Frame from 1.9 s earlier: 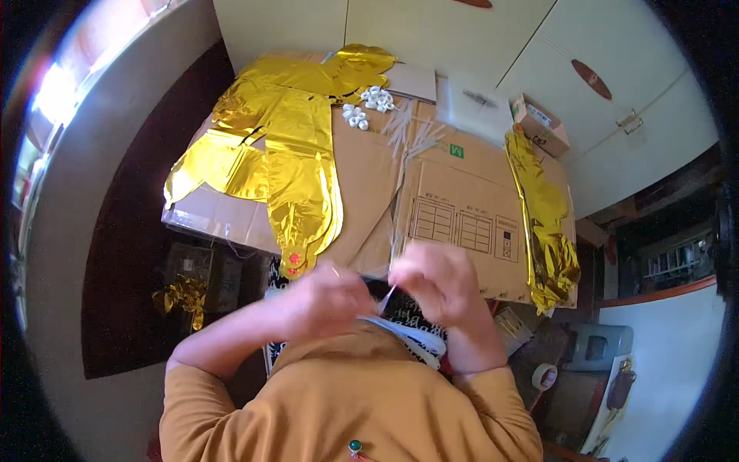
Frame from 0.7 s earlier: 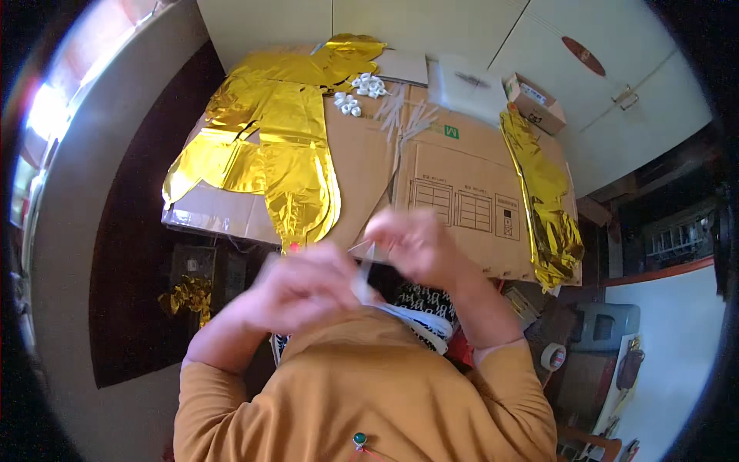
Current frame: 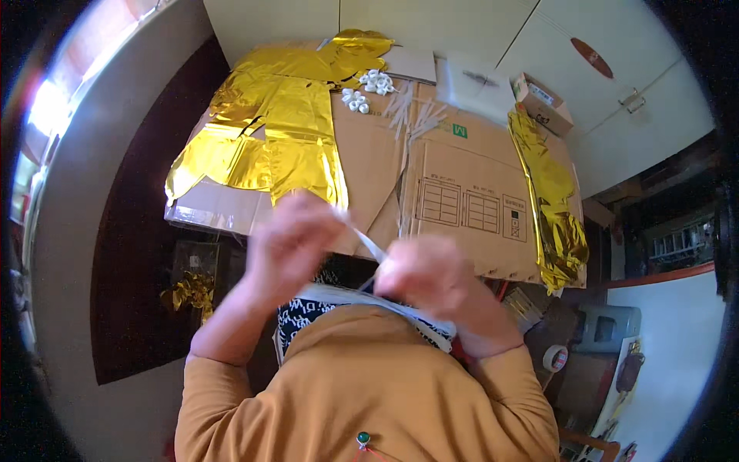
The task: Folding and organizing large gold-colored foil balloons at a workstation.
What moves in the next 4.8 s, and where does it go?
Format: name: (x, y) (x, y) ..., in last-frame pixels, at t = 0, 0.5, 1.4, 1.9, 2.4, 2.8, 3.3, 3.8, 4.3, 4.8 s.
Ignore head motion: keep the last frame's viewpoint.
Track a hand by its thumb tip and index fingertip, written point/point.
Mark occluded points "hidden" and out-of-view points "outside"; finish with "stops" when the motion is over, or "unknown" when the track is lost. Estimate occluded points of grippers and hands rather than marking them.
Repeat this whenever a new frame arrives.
white ribbon: (356, 231) (336, 206) (399, 267) (385, 240) (399, 263) (388, 260) (393, 245) (368, 208) (381, 235) (386, 263)
left hand: (342, 250)/(342, 250) (348, 243)/(354, 236) (373, 272)/(388, 268) (368, 256)/(382, 248) (381, 265)/(384, 265) (366, 261)/(379, 254) (371, 253)/(380, 250) (358, 225)/(371, 212) (377, 243)/(376, 252) (378, 270)/(379, 276)
right hand: (378, 276)/(381, 276) (371, 275)/(376, 273) (388, 241)/(391, 243) (385, 238)/(389, 241) (403, 222)/(404, 233) (391, 223)/(393, 230) (391, 222)/(395, 222) (374, 237)/(380, 238) (380, 235)/(387, 241) (393, 278)/(386, 259)

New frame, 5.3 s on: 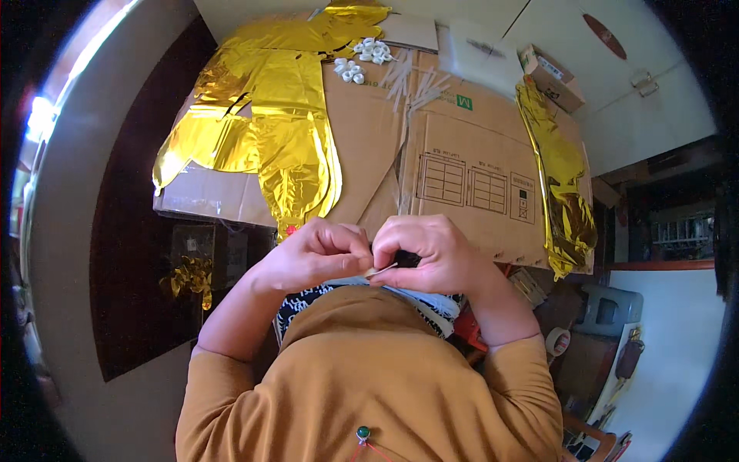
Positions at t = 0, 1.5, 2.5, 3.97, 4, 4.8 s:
white ribbon: (374, 271) (333, 84) stops
white ribbon: hidden hidden (342, 267) (332, 279) (347, 281) (328, 227)
left hand: (364, 263)/(369, 268) (299, 283)/(303, 280) (332, 263)/(332, 262) (321, 262)/(329, 254) (333, 276)/(341, 268) (340, 246)/(349, 235)
right hand: (380, 281)/(387, 262) (372, 288)/(374, 285) (349, 272)/(350, 269) (349, 315)/(351, 314) (358, 312)/(361, 311) (374, 290)/(376, 286)

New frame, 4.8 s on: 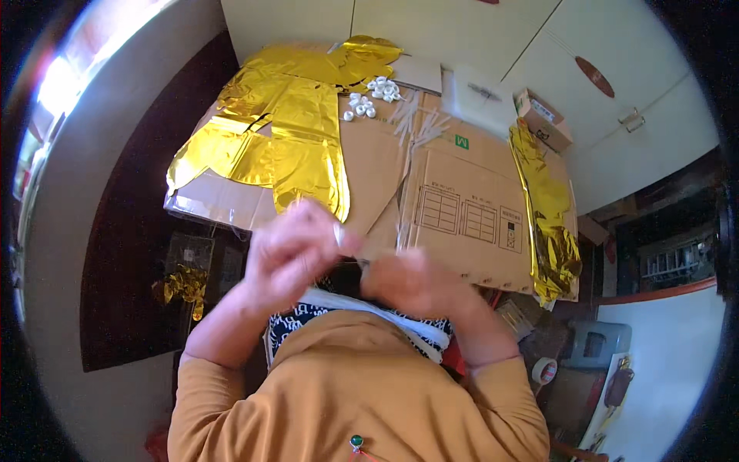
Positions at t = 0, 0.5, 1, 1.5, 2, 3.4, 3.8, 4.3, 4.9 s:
white ribbon: (339, 236) (351, 247) (368, 285) (389, 305) (377, 246) (386, 251) (392, 274) (361, 236) (368, 237)
left hand: (349, 252)/(358, 243) (348, 252)/(363, 246) (363, 276)/(378, 272) (369, 300)/(380, 299) (362, 263)/(373, 262) (373, 260)/(382, 262) (373, 269)/(386, 268) (358, 243)/(374, 236) (362, 241)/(375, 238)
right hand: (375, 294)/(377, 291) (382, 285)/(384, 281) (382, 271)/(385, 267) (386, 261)/(388, 256) (383, 262)/(383, 267) (391, 236)/(394, 241) (386, 231)/(386, 234) (378, 237)/(384, 245) (374, 241)/(381, 239)

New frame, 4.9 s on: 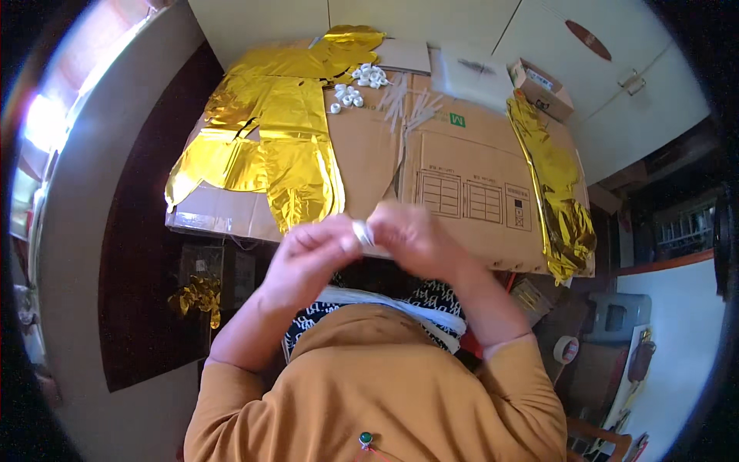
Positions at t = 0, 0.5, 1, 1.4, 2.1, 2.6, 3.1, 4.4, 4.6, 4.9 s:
white ribbon: (363, 233) (358, 223) (372, 243) (368, 255) (366, 279) (371, 247) (370, 242) (346, 200) (338, 182) (350, 129)
left hand: (356, 238)/(371, 233) (352, 230)/(367, 229) (370, 258)/(373, 255) (371, 266)/(369, 267) (363, 271)/(370, 277) (361, 259)/(372, 248) (358, 259)/(367, 249) (343, 207)/(340, 202) (332, 188)/(331, 181) (310, 179)/(313, 169)
right hand: (368, 237)/(377, 234) (367, 230)/(367, 242) (381, 253)/(398, 246) (391, 251)/(395, 233) (380, 283)/(380, 266) (382, 238)/(371, 234) (380, 245)/(374, 237) (355, 207)/(356, 200) (348, 184)/(350, 178) (359, 131)/(359, 128)

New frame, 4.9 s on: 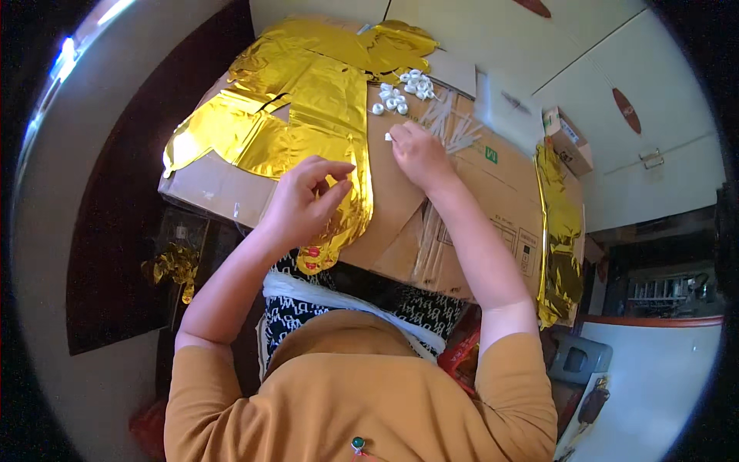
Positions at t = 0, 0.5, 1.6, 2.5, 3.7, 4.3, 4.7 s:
white ribbon: (389, 136) (379, 107) hidden (387, 112) stops
white ribbon: hidden hidden hidden hidden (376, 312) (412, 326) (385, 252)
left hand: (344, 185)/(348, 173) (330, 217)/(334, 204) (313, 290)/(310, 287) (354, 334)/(360, 329) (373, 306)/(381, 306) (387, 328)/(392, 329) (372, 253)/(379, 253)
right hand: (397, 140)/(398, 138) (389, 115)/(387, 111) (345, 306)/(347, 304) (376, 327)/(351, 292) (390, 340)/(391, 335) (417, 305)/(417, 301) (393, 348)/(392, 348)

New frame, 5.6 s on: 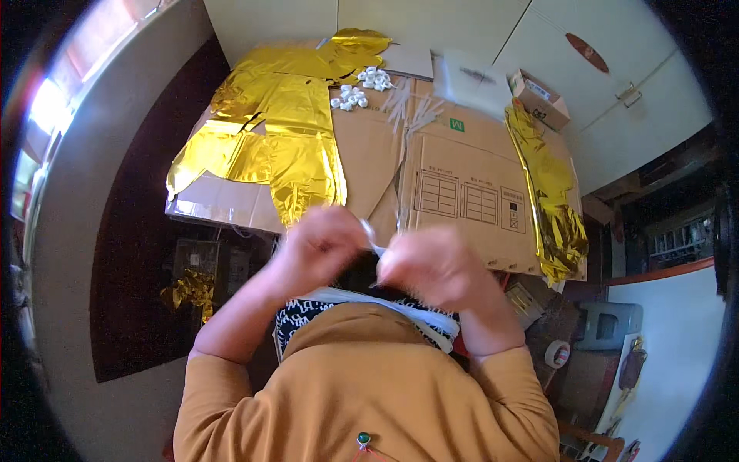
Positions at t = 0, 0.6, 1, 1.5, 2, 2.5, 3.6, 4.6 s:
white ribbon: (369, 233) (385, 257) (373, 253) (389, 271) (384, 254) (362, 219) (367, 218) (380, 273)
left hand: (362, 254)/(370, 249) (368, 266)/(375, 267) (365, 256)/(370, 255) (370, 272)/(378, 269) (369, 261)/(376, 259) (363, 239)/(368, 236) (361, 228)/(373, 227) (374, 270)/(378, 272)
right hand: (384, 256)/(385, 256) (381, 241)/(387, 241) (375, 252)/(383, 255) (379, 240)/(383, 244) (383, 229)/(385, 230) (374, 247)/(381, 251) (372, 228)/(375, 236) (387, 277)/(390, 260)

